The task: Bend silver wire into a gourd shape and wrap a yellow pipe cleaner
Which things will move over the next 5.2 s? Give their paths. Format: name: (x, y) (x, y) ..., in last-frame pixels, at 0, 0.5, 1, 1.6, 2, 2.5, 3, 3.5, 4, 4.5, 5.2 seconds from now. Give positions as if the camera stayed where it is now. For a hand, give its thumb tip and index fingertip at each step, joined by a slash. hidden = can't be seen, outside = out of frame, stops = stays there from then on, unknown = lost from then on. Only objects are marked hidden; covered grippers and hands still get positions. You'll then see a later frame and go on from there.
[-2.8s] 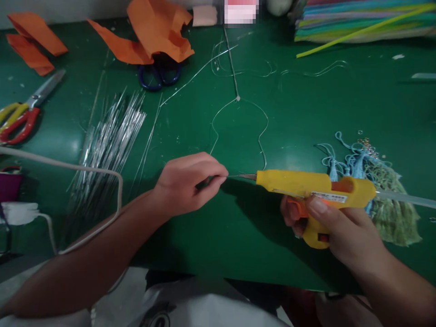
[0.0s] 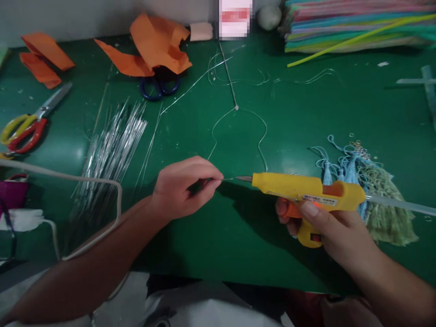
yellow hot glue gun: (307, 191) (377, 188) (358, 195) (335, 181) (330, 153) (328, 148) stops
right hand: (296, 203)/(281, 211) (353, 206)/(319, 202) (362, 211)/(366, 191) (366, 187)/(346, 170) (358, 156)/(336, 142) (297, 180)/(292, 178) (267, 173)/(261, 183) (261, 175)/(257, 184) (265, 179)/(264, 185) (258, 183)/(254, 181) (257, 188)/(253, 189)

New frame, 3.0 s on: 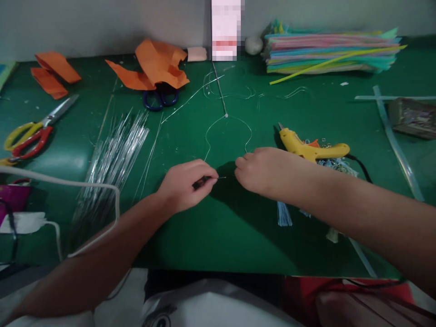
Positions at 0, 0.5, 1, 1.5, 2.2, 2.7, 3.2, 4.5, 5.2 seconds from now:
right hand: (256, 173)/(251, 182) (250, 175)/(248, 183) (254, 178)/(253, 184) (247, 180)/(245, 179) (247, 185)/(243, 186) (245, 185)/(242, 186) stops

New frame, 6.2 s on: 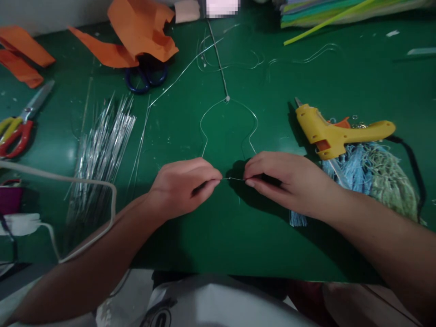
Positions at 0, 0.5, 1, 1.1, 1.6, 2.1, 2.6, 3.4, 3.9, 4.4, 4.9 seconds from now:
right hand: (249, 182)/(244, 181) (252, 180)/(243, 180) (253, 180)/(242, 183) (253, 181)/(241, 183) (253, 181)/(241, 184) (254, 181)/(242, 185) (254, 181)/(242, 183) (254, 179)/(245, 182) (251, 180)/(246, 170) (245, 182)/(240, 179) (303, 178)/(286, 184)

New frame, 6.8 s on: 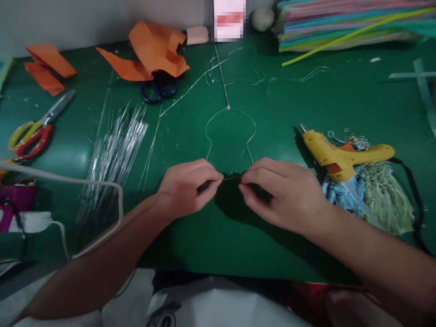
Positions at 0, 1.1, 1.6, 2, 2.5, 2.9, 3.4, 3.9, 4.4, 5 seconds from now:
yellow hot glue gun: (334, 156) (334, 156) (334, 156) (334, 156) (334, 156) (337, 159) (339, 158) (365, 160) hidden (321, 206)
right hand: (244, 183)/(242, 184) (252, 185)/(255, 185) unknown

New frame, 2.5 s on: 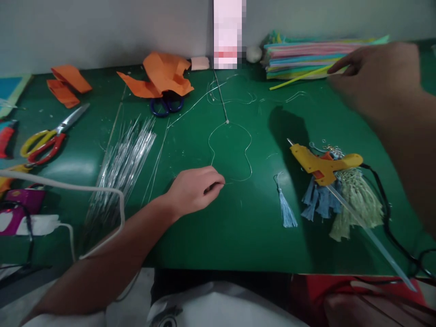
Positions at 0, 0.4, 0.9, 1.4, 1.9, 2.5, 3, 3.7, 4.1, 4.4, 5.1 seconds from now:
yellow hot glue gun: (317, 164) (315, 164) (317, 162) (336, 164) outside (303, 199) (288, 203) (286, 203) stops
right hand: (329, 79)/(329, 76) (341, 168)/(329, 151) (333, 169)/(320, 149) (350, 175)/(343, 155) (395, 169)/(364, 175) (284, 213)/(281, 215) (280, 215)/(290, 219) (279, 213)/(285, 217) stops

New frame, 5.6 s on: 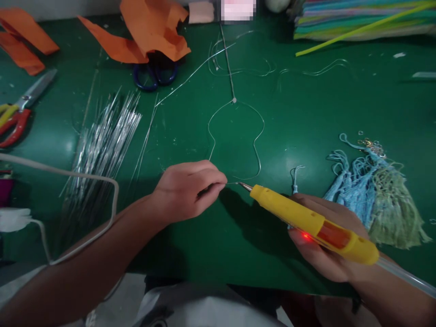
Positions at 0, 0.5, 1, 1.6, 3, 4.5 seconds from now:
yellow hot glue gun: (311, 223) (310, 219) (308, 229) (302, 225) (298, 229) (298, 224)
right hand: (289, 228)/(304, 237) (288, 226)/(301, 234) (288, 230)/(294, 233) (282, 228)/(286, 230) (281, 234)/(286, 232) (280, 229)/(289, 231)

